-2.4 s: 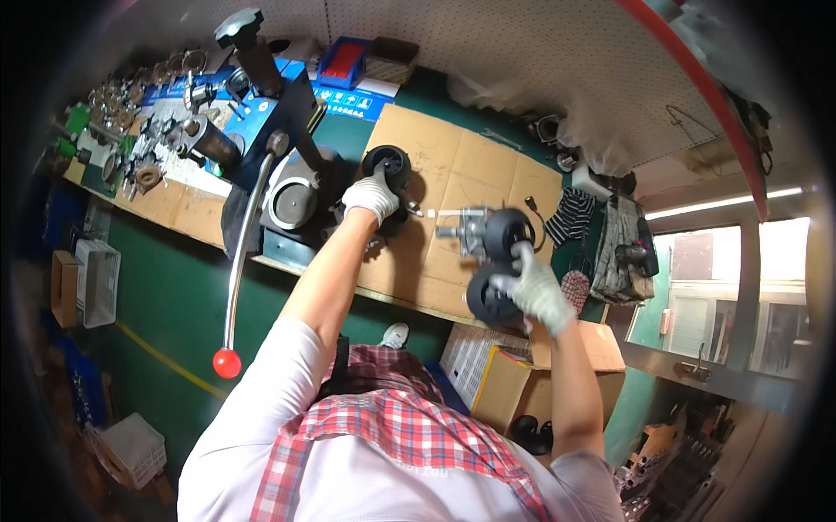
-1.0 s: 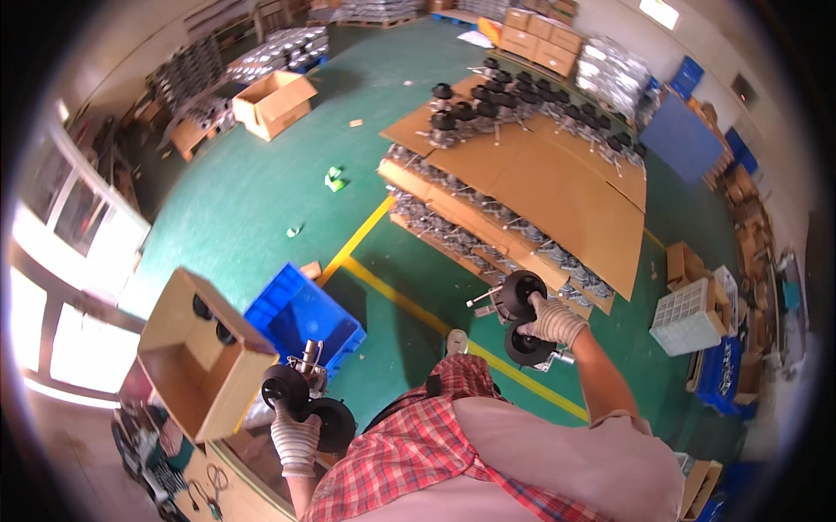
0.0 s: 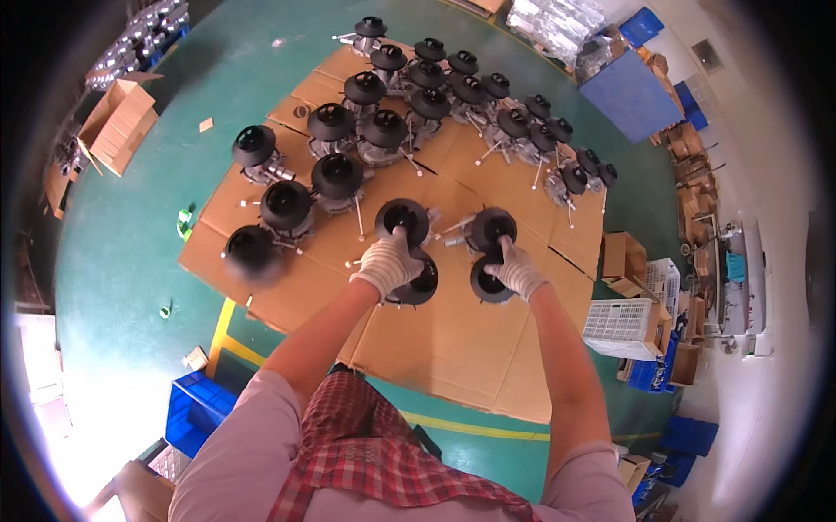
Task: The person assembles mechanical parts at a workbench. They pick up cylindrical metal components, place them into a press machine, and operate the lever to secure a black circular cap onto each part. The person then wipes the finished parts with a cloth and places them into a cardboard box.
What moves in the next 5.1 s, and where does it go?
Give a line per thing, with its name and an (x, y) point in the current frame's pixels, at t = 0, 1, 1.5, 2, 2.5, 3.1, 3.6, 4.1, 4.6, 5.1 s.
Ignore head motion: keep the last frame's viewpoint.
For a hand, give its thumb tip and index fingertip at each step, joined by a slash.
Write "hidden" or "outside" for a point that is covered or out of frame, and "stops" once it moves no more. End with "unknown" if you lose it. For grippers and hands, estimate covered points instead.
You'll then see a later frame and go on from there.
metal assembly with black cap: (401, 222) (399, 170) (399, 170) hidden hidden hidden hidden hidden hidden hidden
metal assembly with black cap: (411, 278) (444, 198) (444, 198) hidden hidden hidden hidden hidden hidden hidden
metal assembly with black cap: (489, 231) (477, 119) (477, 119) hidden hidden hidden hidden hidden hidden hidden
metal assembly with black cap: (492, 279) (461, 154) (461, 154) hidden hidden hidden hidden hidden hidden hidden
left hand: (418, 267)/(397, 240) (405, 212)/(378, 212) (321, 515)/(307, 513) outside outside outside outside outside outside outside
right hand: (489, 268)/(503, 240) (519, 194)/(527, 183) (488, 336)/(480, 325) (385, 483)/(377, 476) outside outside outside outside outside outside

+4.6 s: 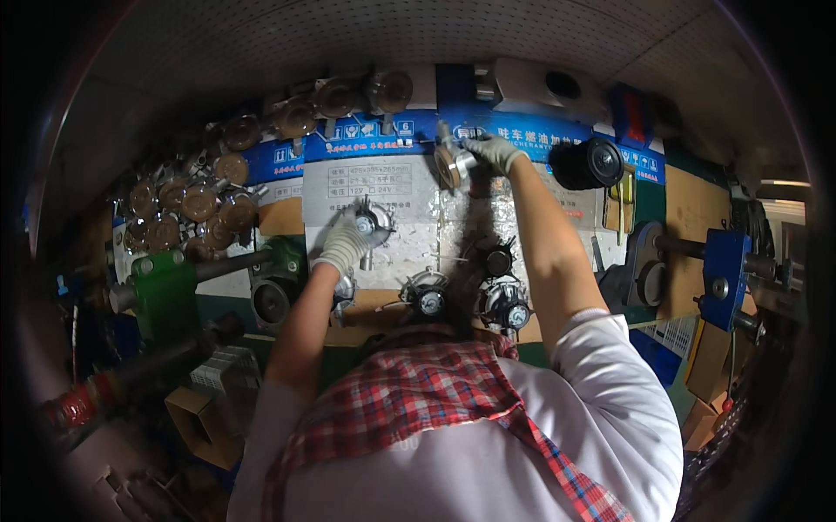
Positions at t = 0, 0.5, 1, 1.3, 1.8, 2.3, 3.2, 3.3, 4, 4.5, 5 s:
metal motor housing: (342, 298) (342, 298) (342, 298) (342, 298) (342, 298) (342, 298) (395, 325) (397, 318) (390, 316) (383, 317) (383, 317)
metal motor housing: (368, 222) (445, 235) stops
metal motor housing: (507, 307) (507, 307) (507, 307) (507, 307) (507, 307) (507, 307) (510, 324) (507, 325) (520, 311) (525, 308) (506, 305)
metal motor housing: (455, 162) (512, 208) (539, 223) stops
metal motor housing: (389, 91) (389, 91) (411, 108) (491, 174) (500, 182) stops
metal motor housing: (337, 98) (337, 98) (344, 112) (414, 164) (421, 174) stops
metal motor housing: (294, 117) (294, 117) (294, 117) (294, 117) (295, 117) (393, 227) (391, 268) stops
small oil brush: (622, 211) (622, 211) (622, 211) (622, 211) (622, 211) (622, 211) (622, 211) (622, 211) (622, 211) (622, 211) (611, 196)
left hand: (383, 236)/(352, 200) (454, 230)/(446, 186) (363, 116)/(360, 107) (431, 190)/(449, 174) (320, 113)/(305, 103) (425, 258)/(423, 220) (398, 326)/(401, 290) (399, 311)/(405, 274) (397, 317)/(385, 277) (471, 329)/(468, 306) (498, 326)/(469, 302)
right hand: (458, 140)/(470, 140) (522, 220)/(539, 185) (419, 110)/(433, 100) (508, 178)/(507, 168) (566, 253)/(565, 241) (524, 272)/(524, 262) (503, 329)/(515, 308) (500, 328)/(514, 308) (520, 311)/(527, 294) (580, 278)/(588, 261) (611, 212)/(616, 212)

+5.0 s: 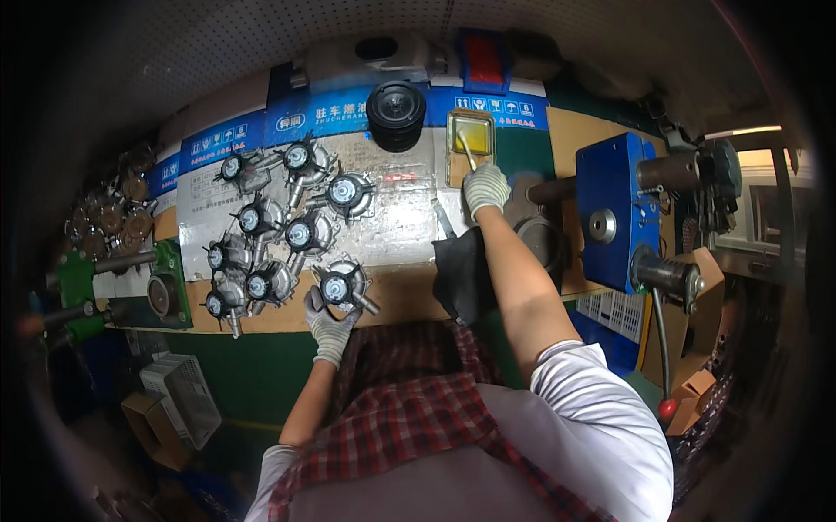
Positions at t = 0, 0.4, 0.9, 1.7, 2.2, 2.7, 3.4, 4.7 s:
metal motor housing: (340, 286) (345, 280) (360, 282) (355, 271) (292, 257) (287, 249) (428, 317) (519, 229)
small oil brush: (468, 151) (469, 133) (481, 136) (392, 220) (472, 149) (465, 163) stops
black circular cap: (396, 106) (396, 106) (396, 106) (396, 106) (396, 106) (395, 101) (435, 299) (528, 201)
left hand: (352, 311)/(310, 285) (317, 270)/(336, 262) (376, 284)/(368, 288) (374, 272)/(359, 269) (291, 273)/(309, 255) (299, 253)/(306, 238) (413, 246)/(408, 222) (530, 236)/(528, 201)
right hand: (472, 170)/(484, 170) (468, 145)/(474, 142) (485, 152)/(486, 138) (425, 232)/(410, 218) (475, 162)/(487, 165) (384, 123)/(383, 96) (463, 263)/(462, 236) (551, 204)/(556, 186)

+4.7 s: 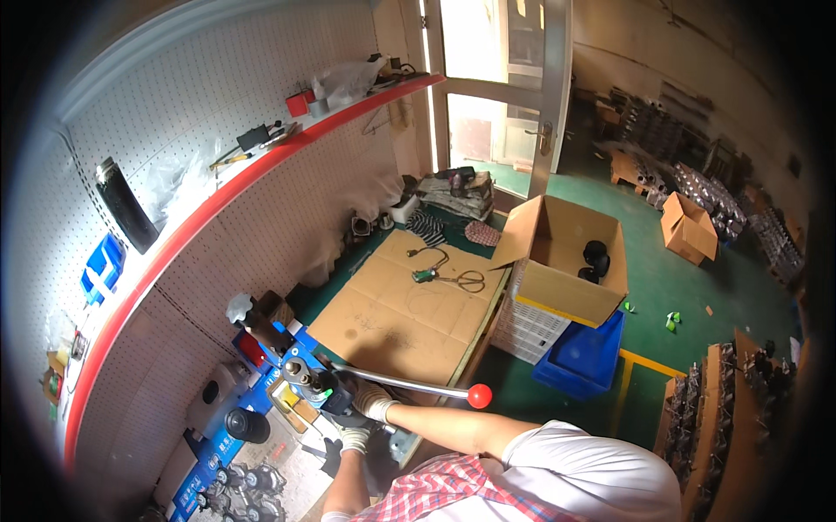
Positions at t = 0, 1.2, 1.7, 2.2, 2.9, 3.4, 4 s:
metal motor housing: (350, 415) (372, 426) (378, 405) (380, 408) (376, 425) (356, 438) (372, 416)
black circular cap: (340, 395) hidden (360, 387) (365, 388) hidden hidden hidden
press lever with red knob: (408, 384) (408, 384) (400, 380) (408, 375) (393, 386) (368, 392) (395, 378)
left hand: (376, 406)/(355, 390) (367, 408)/(335, 393) (372, 399)/(342, 381) (373, 400)/(339, 381) (373, 414)/(355, 395) (356, 424)/(340, 409) (357, 407)/(356, 400)
right hand: (347, 383)/(346, 369) (426, 327)/(421, 340) (460, 385)/(458, 368) (452, 399)/(452, 382) (426, 399)/(440, 400) (404, 403)/(408, 397) (447, 395)/(434, 379)

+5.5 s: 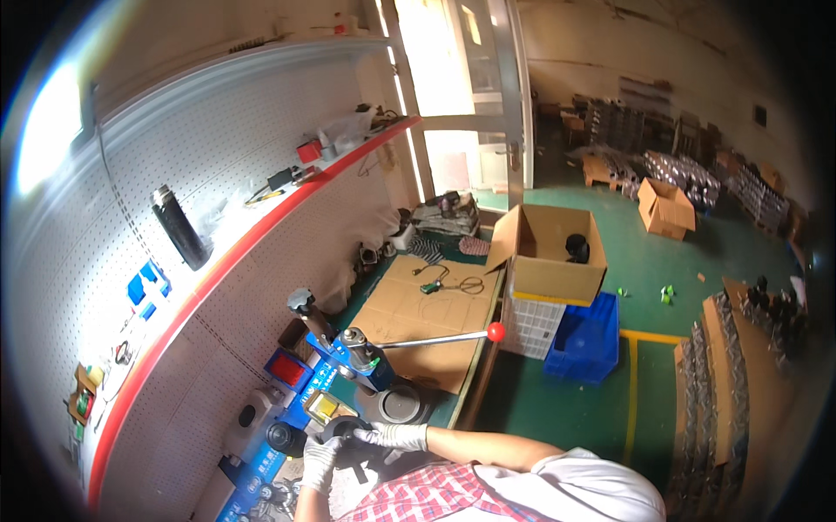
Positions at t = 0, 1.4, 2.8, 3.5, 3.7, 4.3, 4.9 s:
metal motor housing: (350, 454) (343, 441) (418, 441) hidden hidden hidden hidden
metal motor housing: (306, 487) (306, 487) (306, 487) (312, 484) (324, 476) (370, 507) (349, 488)
small oil brush: (339, 423) (339, 423) (339, 423) (339, 423) (339, 423) (338, 414) (318, 463)
black circular cap: (344, 431) (377, 463) (428, 423) hidden hidden hidden hidden
left hand: (338, 440)/(330, 433) (352, 445)/(359, 438) (399, 441)/(435, 439) (320, 483)/(303, 481) (331, 474)/(314, 474) outside/(342, 517) (350, 483)/(351, 482)
right hand: (357, 433)/(359, 431) (388, 458)/(367, 456) (430, 408)/(435, 405) (467, 374)/(475, 375) (447, 432)/(450, 426) (347, 421)/(355, 415) (332, 453)/(324, 451)

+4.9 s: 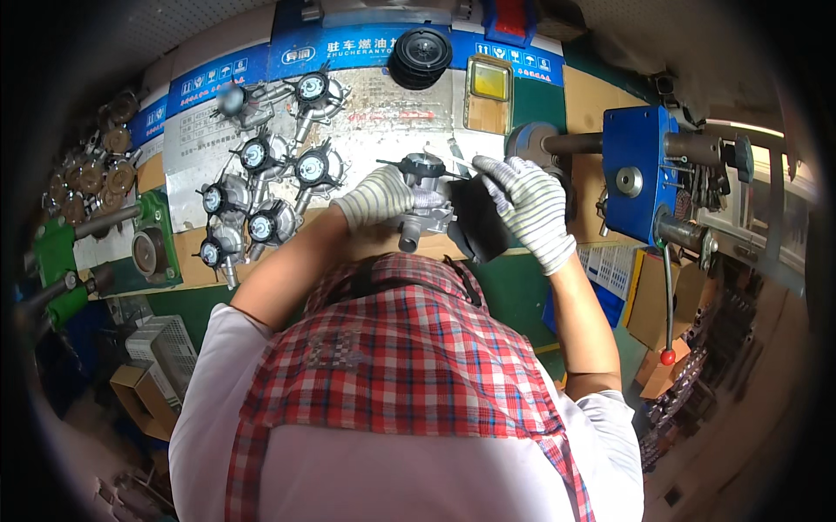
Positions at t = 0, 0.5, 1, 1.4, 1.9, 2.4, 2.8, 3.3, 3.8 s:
metal motor housing: (422, 196) (408, 190) (378, 203) (366, 197) (398, 217) (491, 243) (538, 219) (535, 205) (563, 204)
small oil brush: (460, 164) (442, 169) (493, 104) (488, 114) stops
black circular cap: (423, 52) (423, 52) (423, 52) (424, 52) (427, 179) (514, 205) (562, 196) (547, 179) (579, 182)
left hand: (440, 204)/(432, 193) (427, 198)/(411, 189) (396, 208)/(395, 196) (369, 199)/(369, 175) (405, 177)/(385, 144) (500, 241)/(481, 216) (549, 214)/(543, 175) (531, 202)/(530, 152) (563, 199)/(564, 156)
right hand: (492, 179)/(485, 163) (477, 162)/(469, 157) (495, 117)/(506, 124) (412, 69)/(416, 44) (458, 138)/(452, 122) (542, 179)/(527, 175) (576, 184)/(575, 175) (557, 178)/(563, 177) (637, 213)/(615, 204)

